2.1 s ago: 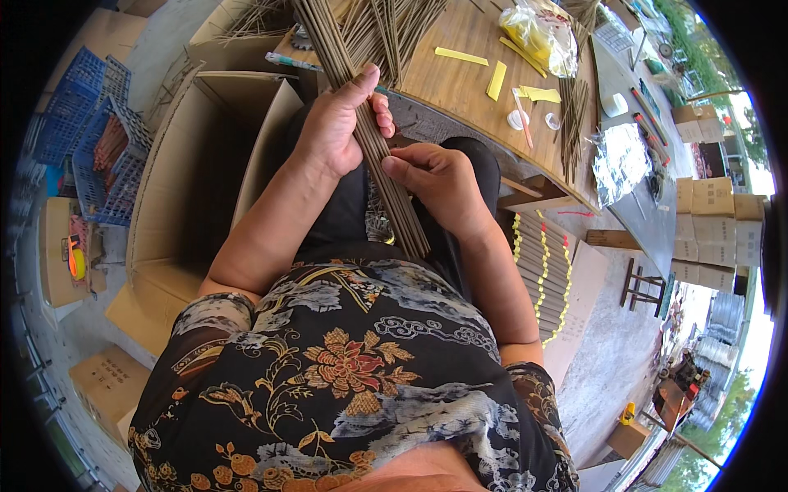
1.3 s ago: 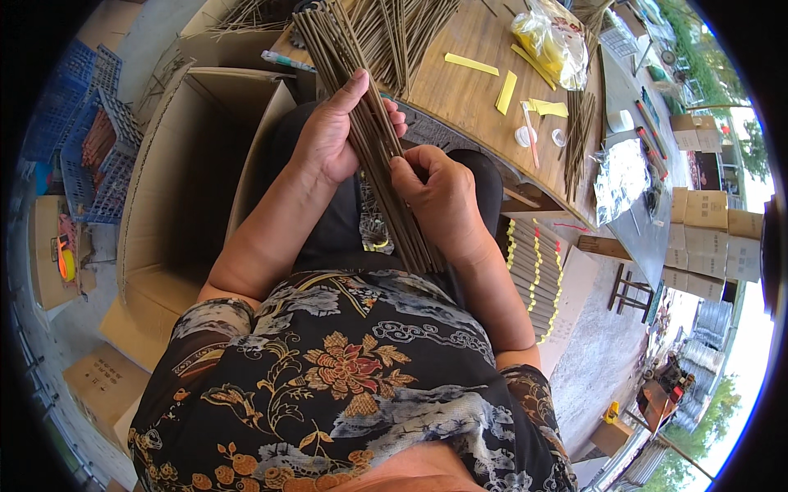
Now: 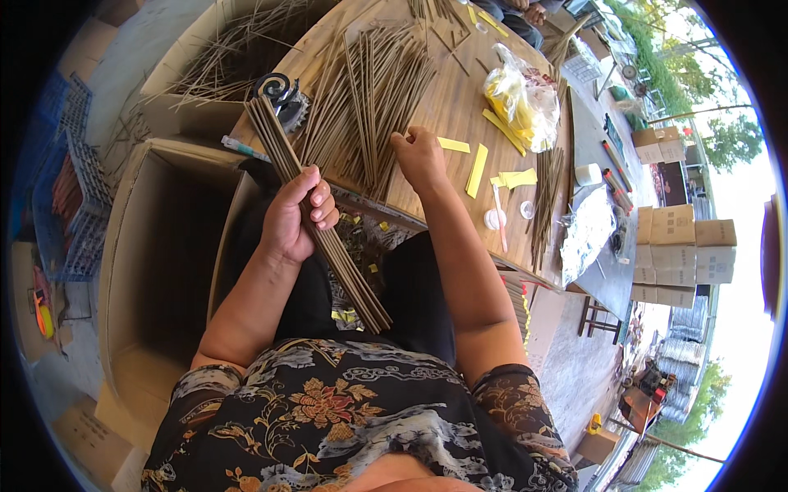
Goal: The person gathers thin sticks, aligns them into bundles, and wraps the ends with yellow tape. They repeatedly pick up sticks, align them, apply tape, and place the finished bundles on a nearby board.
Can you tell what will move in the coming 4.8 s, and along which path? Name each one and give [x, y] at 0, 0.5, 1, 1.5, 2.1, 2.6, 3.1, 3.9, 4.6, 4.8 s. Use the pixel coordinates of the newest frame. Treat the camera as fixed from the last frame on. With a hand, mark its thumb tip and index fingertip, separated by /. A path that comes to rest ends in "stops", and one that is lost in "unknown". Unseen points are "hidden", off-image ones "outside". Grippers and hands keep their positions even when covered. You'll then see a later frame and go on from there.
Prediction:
bundle of thin brown sticks: [315, 216] [314, 211] [339, 248] [359, 284] [327, 278] [281, 264] [262, 273] [288, 275] [351, 321] [346, 300]
single thin brown stick: hidden hidden hidden hidden hidden [373, 339] [256, 249] hidden hidden hidden
left hand: [310, 167]/[308, 188] [308, 159]/[309, 185] [358, 195]/[360, 204] [379, 217]/[376, 233] [329, 211]/[333, 227] [257, 191]/[276, 203] [246, 209]/[259, 222] [259, 192]/[281, 201] [349, 231]/[368, 251] [357, 207]/[364, 230]
right hand: [403, 133]/[411, 140] [374, 191]/[367, 196] [337, 306]/[351, 305] [350, 333]/[364, 332] [354, 321]/[358, 297] [356, 323]/[361, 318] [265, 255]/[303, 238] [303, 332]/[321, 325] [345, 359]/[357, 363] [341, 350]/[354, 354]

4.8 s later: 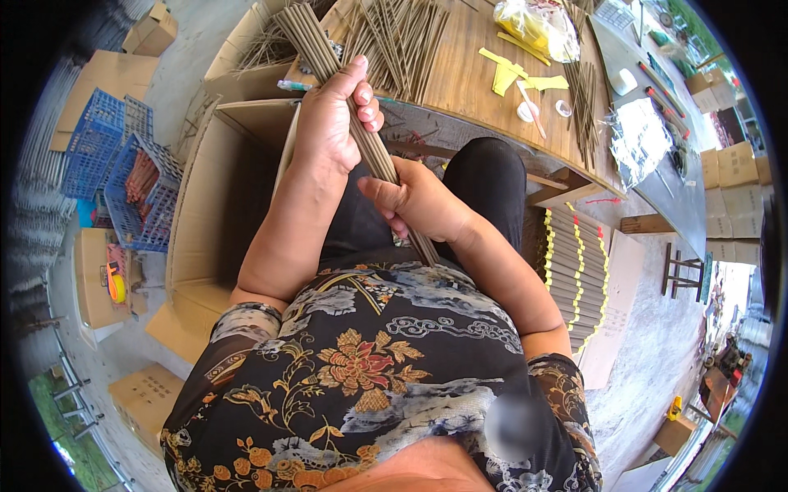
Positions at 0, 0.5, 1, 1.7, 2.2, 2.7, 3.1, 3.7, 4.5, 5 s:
bundle of thin brown sticks: [361, 132] [359, 119] [374, 139] [365, 126] [368, 118] [346, 129] [351, 130] [358, 135] [341, 122] [343, 124]
left hand: [356, 58]/[366, 74] [360, 51]/[358, 74] [358, 52]/[361, 72] [359, 50]/[363, 69] [374, 58]/[380, 73] [318, 49]/[333, 59] [329, 52]/[346, 64] [338, 62]/[342, 94] [333, 73]/[344, 100] [338, 80]/[346, 107]
right hand: [363, 187]/[380, 201] [368, 181]/[389, 185] [371, 197]/[393, 208] [365, 183]/[384, 193] [365, 184]/[382, 193] [362, 194]/[379, 198] [359, 197]/[376, 200] [366, 193]/[385, 197] [369, 177]/[390, 160] [376, 173]/[392, 167]

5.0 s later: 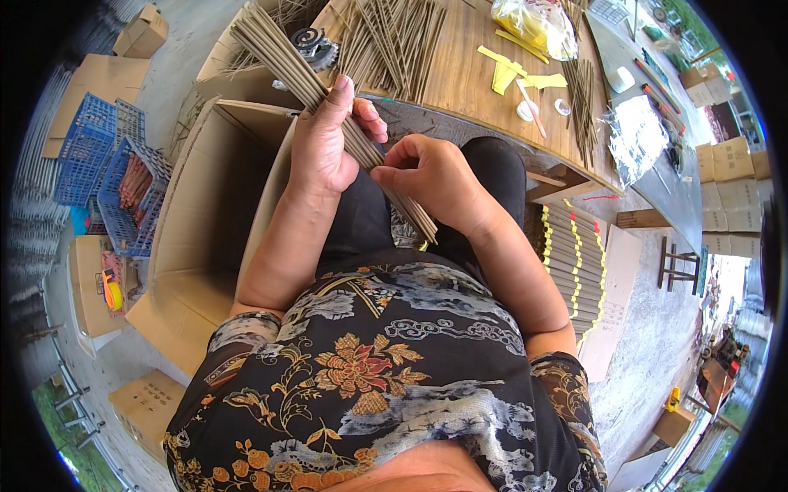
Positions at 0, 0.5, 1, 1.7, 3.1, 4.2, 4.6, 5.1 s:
bundle of thin brown sticks: [345, 127] [317, 120] [286, 117] [305, 108] [372, 124] [348, 112] [332, 69] [327, 67]
single thin brown stick: hidden [367, 165] [393, 165] hidden hidden hidden hidden hidden
left hand: [340, 81]/[348, 109] [295, 70]/[313, 93] [243, 77]/[258, 96] [284, 63]/[294, 87] [353, 32]/[363, 61] [311, 32]/[317, 64] [293, 16]/[303, 35] [305, 25]/[314, 45]
right hand: [380, 177]/[395, 170] [385, 188]/[396, 182] [444, 201]/[450, 198] [371, 85]/[384, 85] [372, 186]/[394, 201] [394, 211]/[404, 212] [424, 102]/[431, 108] [386, 71]/[404, 71]

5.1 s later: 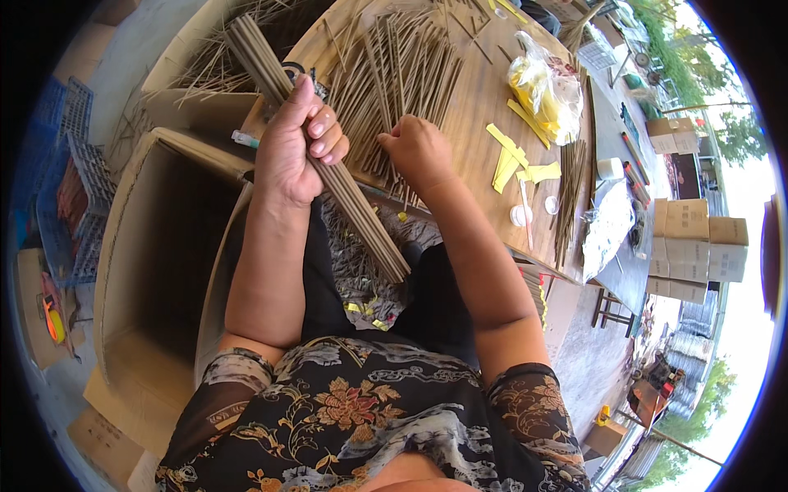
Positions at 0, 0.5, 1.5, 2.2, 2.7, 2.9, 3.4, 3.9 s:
bundle of thin brown sticks: [321, 156] [334, 152] [345, 163] [374, 182] [557, 117] [536, 129] [504, 166] [452, 176]
single thin brown stick: [382, 105] [429, 131] hidden hidden hidden hidden hidden hidden
left hand: [301, 75]/[307, 113] [317, 76]/[325, 111] [343, 87]/[341, 117] [377, 99]/[379, 128] [622, 184]/[599, 170] [585, 169]/[567, 161] [549, 99]/[531, 120] [475, 104]/[463, 126]
right hand: [381, 138]/[401, 140] [425, 161]/[429, 155] [389, 231]/[389, 206] [368, 247]/[383, 257] [472, 168]/[480, 146] [471, 160]/[476, 143] [470, 210]/[461, 212] [431, 214]/[430, 230]

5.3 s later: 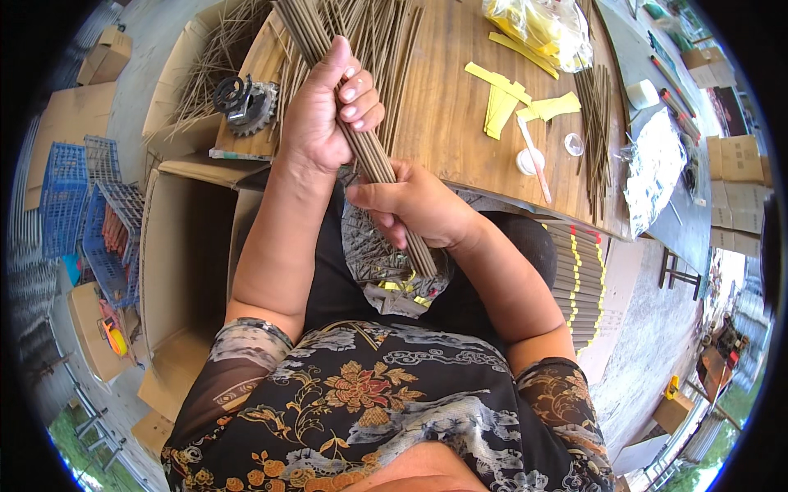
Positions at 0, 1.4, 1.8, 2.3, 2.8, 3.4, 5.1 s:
bundle of thin brown sticks: [362, 135] [339, 121] [339, 123] [337, 122] [336, 131] [337, 130] [318, 126]
left hand: [337, 42]/[347, 73] [328, 46]/[332, 75] [324, 46]/[329, 74] [323, 46]/[330, 72] [315, 48]/[319, 72] [314, 48]/[323, 67] [292, 59]/[304, 96]
right hand: [355, 188]/[378, 199] [346, 181]/[371, 189] [348, 184]/[371, 191] [350, 183]/[372, 189] [343, 200]/[367, 206] [346, 192]/[365, 197] [380, 180]/[388, 181]

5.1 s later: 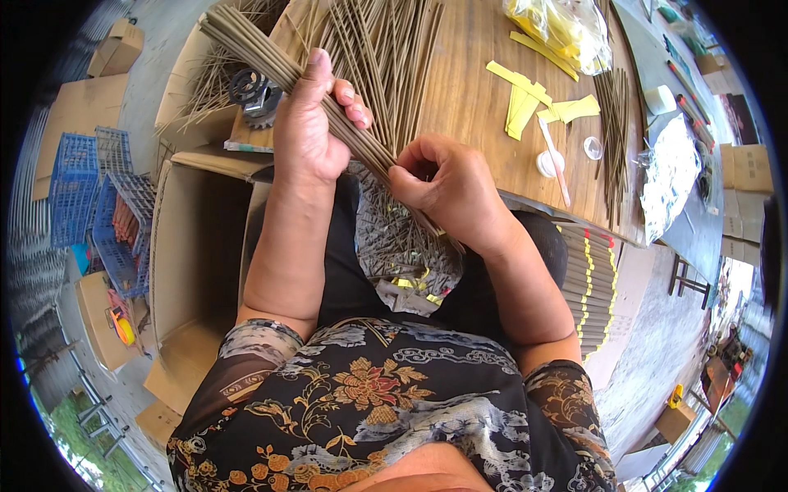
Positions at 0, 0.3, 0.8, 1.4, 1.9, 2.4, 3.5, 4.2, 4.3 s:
bundle of thin brown sticks: [339, 121] [289, 121] [264, 129] [327, 124] [328, 119] [327, 123] [289, 132] [263, 124] [268, 129]
single thin brown stick: hidden hidden [465, 105] [351, 110] hidden hidden [319, 107] [427, 107] [424, 114]
left hand: [313, 51]/[324, 89] [214, 61]/[237, 89] [183, 81]/[198, 98] [264, 57]/[317, 60] [273, 58]/[306, 72] [273, 57]/[300, 70] [208, 87]/[240, 101] [202, 92]/[241, 110] [195, 88]/[230, 107]
right hand: [402, 178]/[409, 179] [444, 197]/[449, 195] [490, 191]/[495, 184] [391, 160]/[398, 159] [383, 160]/[397, 159] [378, 164]/[390, 165] [394, 183]/[404, 173] [436, 132]/[435, 132] [427, 142]/[427, 140]

